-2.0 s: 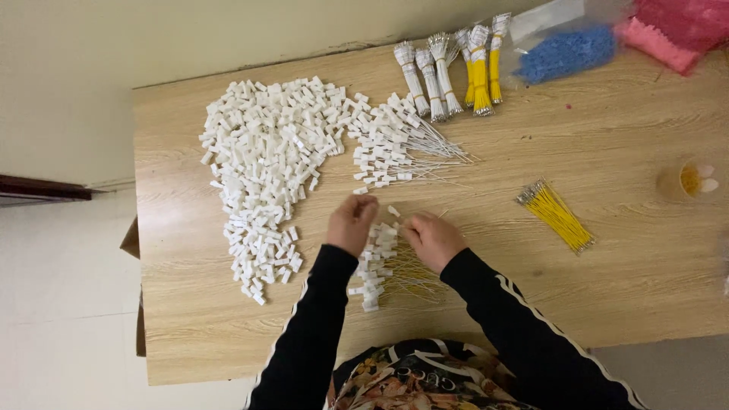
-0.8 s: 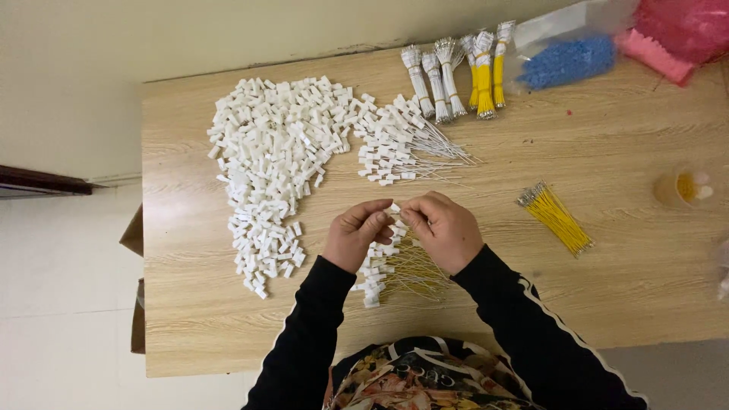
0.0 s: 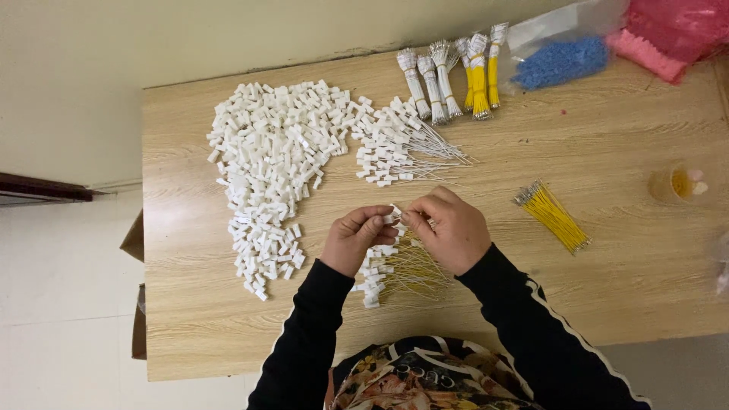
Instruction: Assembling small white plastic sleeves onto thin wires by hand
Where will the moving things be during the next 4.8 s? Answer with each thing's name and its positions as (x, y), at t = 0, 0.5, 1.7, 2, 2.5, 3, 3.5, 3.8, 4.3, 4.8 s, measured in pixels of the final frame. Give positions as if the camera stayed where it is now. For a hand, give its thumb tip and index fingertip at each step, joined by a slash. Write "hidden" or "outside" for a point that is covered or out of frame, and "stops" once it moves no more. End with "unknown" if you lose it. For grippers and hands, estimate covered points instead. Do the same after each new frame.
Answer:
small bunch of yellow wires: hidden hidden hidden hidden (565, 193) (560, 186) (463, 223) (475, 218) (470, 219) (458, 192)
left hand: (381, 217)/(389, 209) (386, 220)/(393, 211) (397, 230)/(396, 226) (390, 233)/(390, 228) (384, 232)/(386, 227) (401, 226)/(395, 203) (398, 199)/(403, 190) (402, 183)/(400, 172) (405, 183)/(403, 179) (402, 180)/(404, 171)
right hand: (407, 214)/(412, 217) (405, 217)/(410, 222) (478, 203)/(488, 188) (535, 210)/(561, 198) (559, 196)/(567, 193) (560, 192)/(559, 190) (454, 231)/(451, 224) (464, 223)/(463, 219) (460, 223)/(461, 221) (448, 193)/(446, 193)

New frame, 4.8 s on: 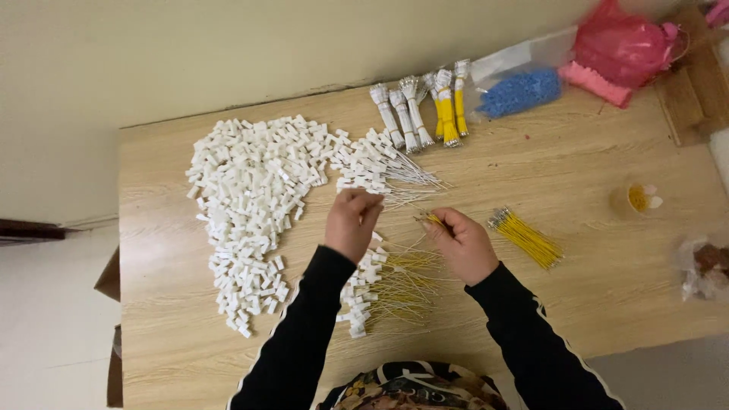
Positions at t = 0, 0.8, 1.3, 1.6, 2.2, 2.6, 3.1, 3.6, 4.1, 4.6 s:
small bunch of yellow wires: (435, 220) (403, 246) (410, 240) (408, 243) (407, 241) (406, 238) (405, 238) (401, 244) (398, 237) (421, 227)
white sleeve with white wire: (380, 203) (378, 250) (377, 248) (379, 247) (376, 247) (376, 246) (377, 246) (377, 248) (379, 250) hidden
left hand: (382, 209)/(383, 200) (379, 252)/(380, 250) (370, 251)/(372, 238) (370, 248)/(373, 236) (366, 248)/(371, 236) (366, 247)/(369, 236) (367, 248)/(369, 237) (369, 249)/(371, 239) (373, 249)/(374, 240) (361, 220)/(357, 212)
right hand: (426, 221)/(424, 221) (390, 254)/(394, 255) (402, 244)/(404, 241) (401, 251)/(399, 247) (398, 249)/(402, 252) (398, 244)/(403, 250) (394, 242)/(397, 245) (393, 251)/(398, 248) (396, 240)/(396, 246) (413, 227)/(412, 231)

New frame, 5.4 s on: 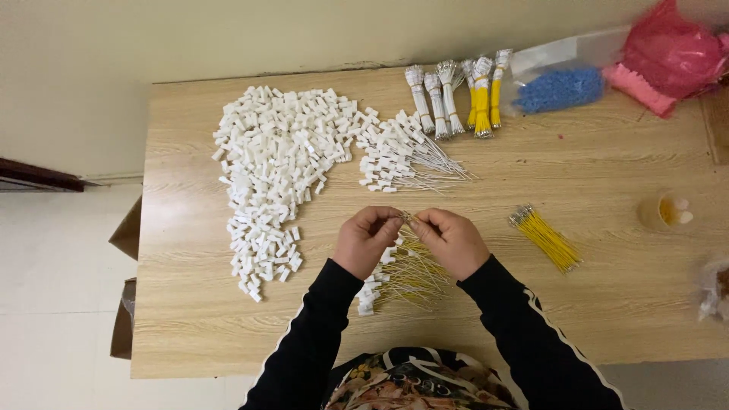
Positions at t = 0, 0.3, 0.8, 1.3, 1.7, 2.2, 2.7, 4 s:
small bunch of yellow wires: (416, 221) (416, 222) (423, 226) (424, 221) (425, 220) (418, 213) (419, 215) (452, 202)
left hand: (398, 222)/(399, 215) (393, 222)/(397, 220) (393, 223)/(397, 223) (385, 220)/(392, 214) (384, 217)/(392, 213) (386, 215)/(391, 212) (391, 216)/(394, 213) (395, 196)/(392, 188)
right hand: (414, 223)/(413, 227) (414, 223)/(414, 232) (413, 230)/(414, 227) (415, 225)/(417, 224) (418, 226)/(418, 227) (412, 219)/(416, 221) (413, 220)/(416, 220) (447, 204)/(444, 209)

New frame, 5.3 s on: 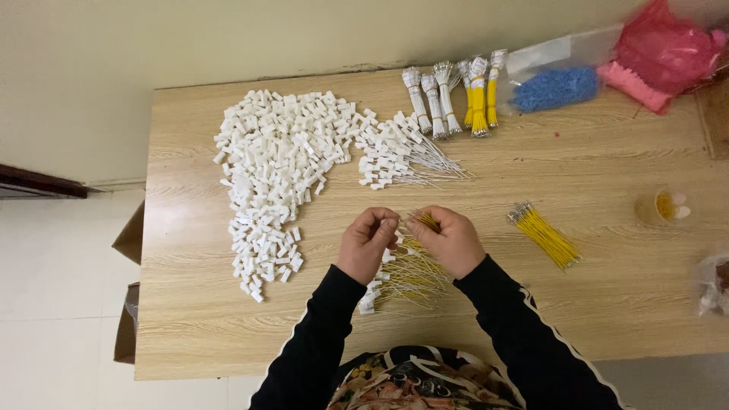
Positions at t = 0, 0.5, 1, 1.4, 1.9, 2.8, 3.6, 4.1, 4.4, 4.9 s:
small bunch of yellow wires: (425, 220) (426, 221) (426, 219) (419, 218) (412, 218) (432, 195) (424, 214) (417, 218) (419, 218) (407, 222)
white sleeve with white wire: hidden hidden hidden hidden hidden (379, 186) (392, 216) stops
left hand: (393, 220)/(394, 218) (384, 220)/(386, 211) (389, 223)/(391, 210) (387, 220)/(392, 210) (390, 223)/(394, 215) (383, 193)/(379, 185) (384, 214)/(389, 208) (381, 213)/(389, 209) (379, 211)/(387, 208) (381, 215)/(387, 215)
right hand: (409, 224)/(411, 224) (409, 226)/(413, 220) (408, 224)/(411, 222) (410, 223)/(413, 223) (406, 223)/(409, 223) (425, 199)/(423, 202) (410, 220)/(413, 214) (407, 223)/(406, 217) (410, 223)/(409, 217) (402, 228)/(404, 224)

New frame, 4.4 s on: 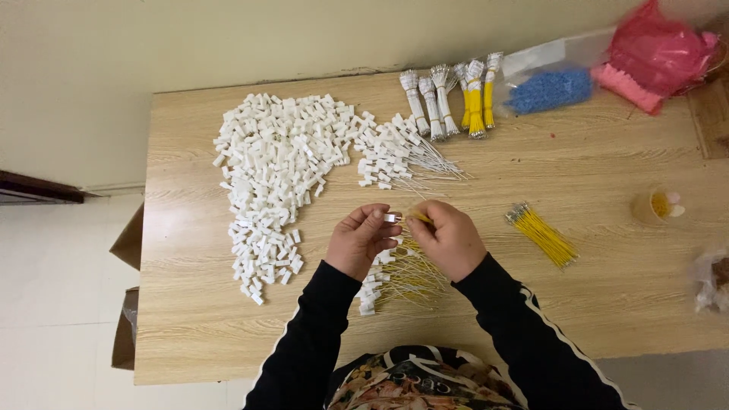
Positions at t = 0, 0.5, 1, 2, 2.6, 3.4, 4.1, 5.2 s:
small bunch of yellow wires: (419, 216) (407, 221) (410, 213) (431, 199) (415, 212) (425, 217) (422, 216) (417, 223)
white sleeve with white wire: hidden hidden hidden (386, 189) (398, 209) (395, 220) (394, 218) (392, 212)
left hand: (380, 210)/(387, 208) (382, 215)/(387, 215) (389, 211)/(392, 212) (388, 195)/(385, 186) (394, 212)/(396, 208) (389, 219)/(390, 210) (387, 214)/(391, 207) (377, 202)/(374, 195)
right hand: (410, 222)/(410, 215) (402, 227)/(405, 223) (406, 217)/(410, 216) (425, 203)/(424, 203) (412, 220)/(413, 215) (412, 220)/(415, 215) (411, 221)/(412, 221) (415, 229)/(416, 232)

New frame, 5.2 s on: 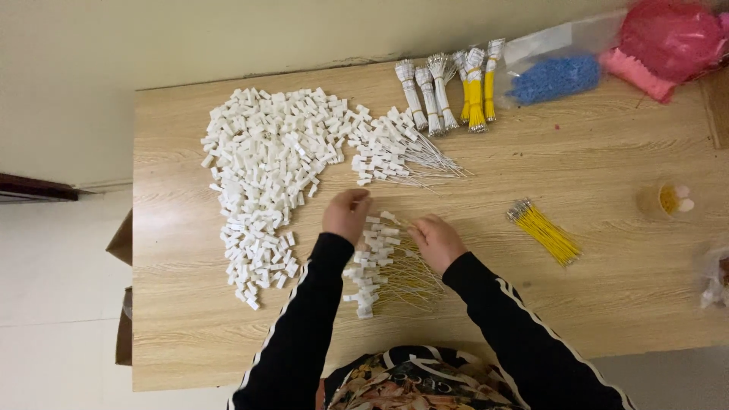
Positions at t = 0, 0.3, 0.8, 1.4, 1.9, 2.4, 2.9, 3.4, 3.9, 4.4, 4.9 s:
small bunch of yellow wires: (415, 225) (421, 208) (429, 207) (430, 212) (427, 208) (412, 231) (415, 232) (412, 229) (419, 231) stops
white sleeve with white wire: hidden hidden hidden (388, 180) (394, 179) (393, 224) (396, 230) (395, 228) (393, 228) (389, 228) (387, 232)
left hand: (373, 204)/(370, 196) (370, 184)/(367, 173) (383, 182)/(383, 172) (387, 188)/(388, 178) (390, 184)/(394, 176) (387, 222)/(388, 219) (388, 227)/(390, 228) (388, 227)/(389, 228) (388, 229)/(389, 227) (379, 227)/(380, 217) (378, 229)/(379, 220)
right hand: (412, 233)/(414, 234) (420, 217)/(417, 211) (422, 210)/(421, 203) (427, 214)/(425, 215) (428, 212)/(427, 212) (407, 236)/(407, 231) (409, 235)/(407, 230) (409, 231)/(412, 229) (403, 234)/(405, 230) (408, 233)/(412, 233) (407, 238)/(413, 235)

